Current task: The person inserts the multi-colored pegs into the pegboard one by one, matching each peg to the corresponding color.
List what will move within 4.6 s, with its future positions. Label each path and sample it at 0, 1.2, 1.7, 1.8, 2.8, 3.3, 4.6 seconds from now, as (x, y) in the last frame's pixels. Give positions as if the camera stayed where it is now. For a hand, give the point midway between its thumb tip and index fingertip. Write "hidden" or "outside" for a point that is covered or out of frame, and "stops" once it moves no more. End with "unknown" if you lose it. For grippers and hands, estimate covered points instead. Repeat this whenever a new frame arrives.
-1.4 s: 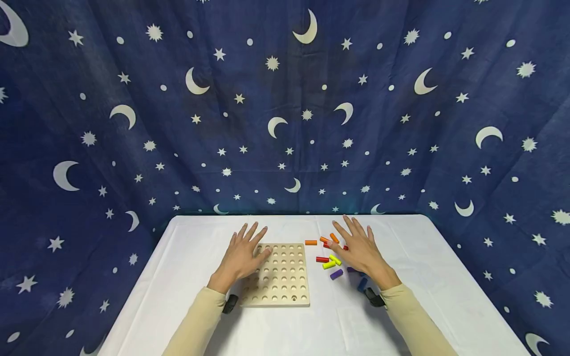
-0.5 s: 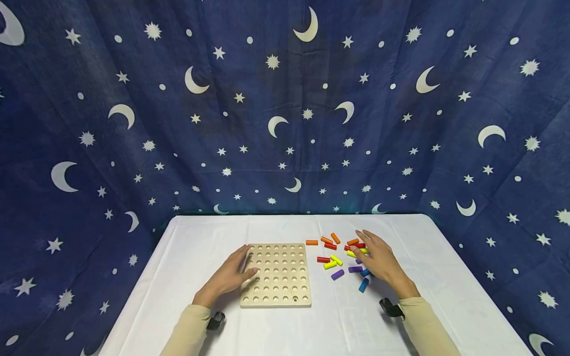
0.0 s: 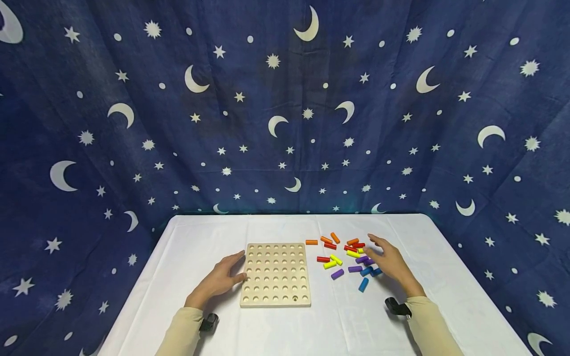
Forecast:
purple peg: (368, 262) (368, 262) (368, 263) (367, 263) (369, 259) (363, 255) (317, 243)
right hand: (369, 242) (377, 260) (376, 262) (376, 262) (377, 262) (370, 252) (320, 241)

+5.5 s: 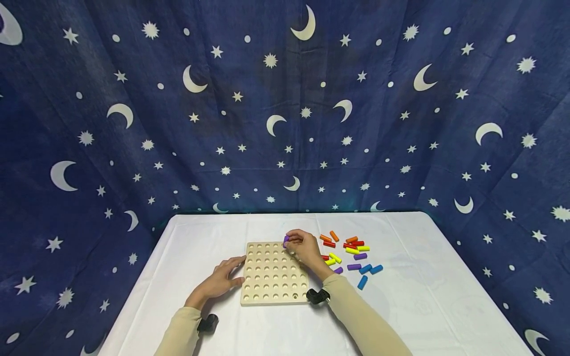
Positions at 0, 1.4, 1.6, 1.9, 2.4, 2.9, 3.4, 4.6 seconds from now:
purple peg: (287, 239) (276, 241) stops
right hand: (287, 242) (277, 244) (278, 243) (282, 241) (295, 242) (315, 244) (336, 247) (359, 265)

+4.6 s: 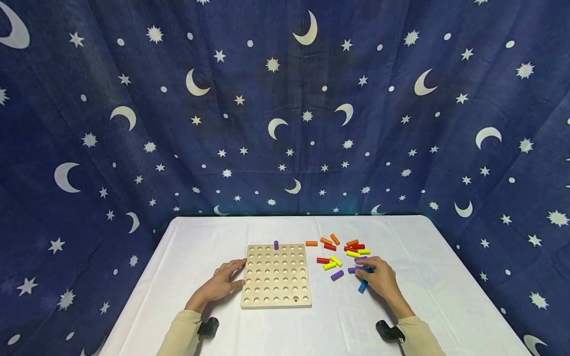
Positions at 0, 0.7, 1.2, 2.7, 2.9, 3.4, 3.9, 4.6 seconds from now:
purple peg: (354, 270) (353, 267) (350, 257) (308, 241) (303, 242) (293, 242) (285, 241) (285, 242)
right hand: (359, 268) (358, 269) (353, 260) (310, 243) (305, 241) (295, 244) (285, 243) (285, 245)

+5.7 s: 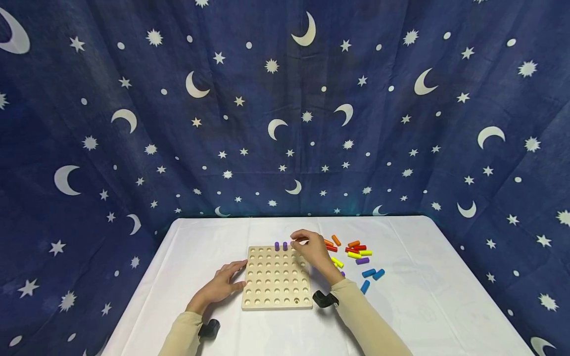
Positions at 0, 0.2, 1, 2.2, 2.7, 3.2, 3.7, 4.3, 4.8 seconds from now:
right hand: (293, 241) (297, 241) (332, 242) (371, 254) (372, 258) (372, 263) (371, 263) (374, 258) (375, 250)

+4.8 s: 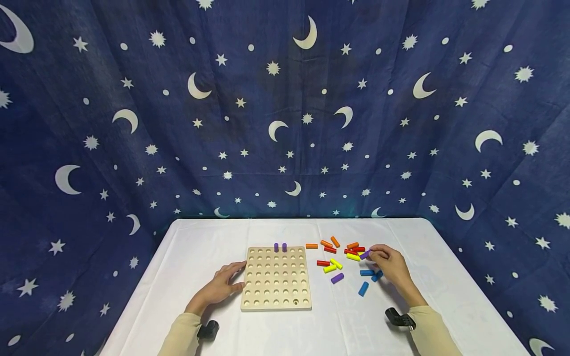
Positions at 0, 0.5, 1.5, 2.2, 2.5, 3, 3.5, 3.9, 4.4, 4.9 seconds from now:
purple peg: (365, 254) (366, 251) (339, 242) (320, 244) (310, 245) (299, 245) (293, 244) stops
right hand: (374, 252) (371, 246) (340, 242) (320, 245) (311, 248) (299, 247) stops

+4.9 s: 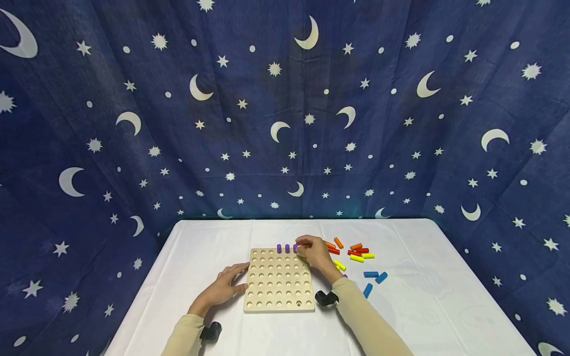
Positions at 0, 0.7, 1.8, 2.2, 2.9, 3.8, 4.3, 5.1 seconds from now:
purple peg: (346, 276) (346, 276) (346, 276) (346, 276) (339, 280) (340, 278) (343, 261) (326, 252)
right hand: (298, 247) (310, 239) (341, 260) (347, 271) (348, 279) (348, 274) (349, 257) (331, 252)

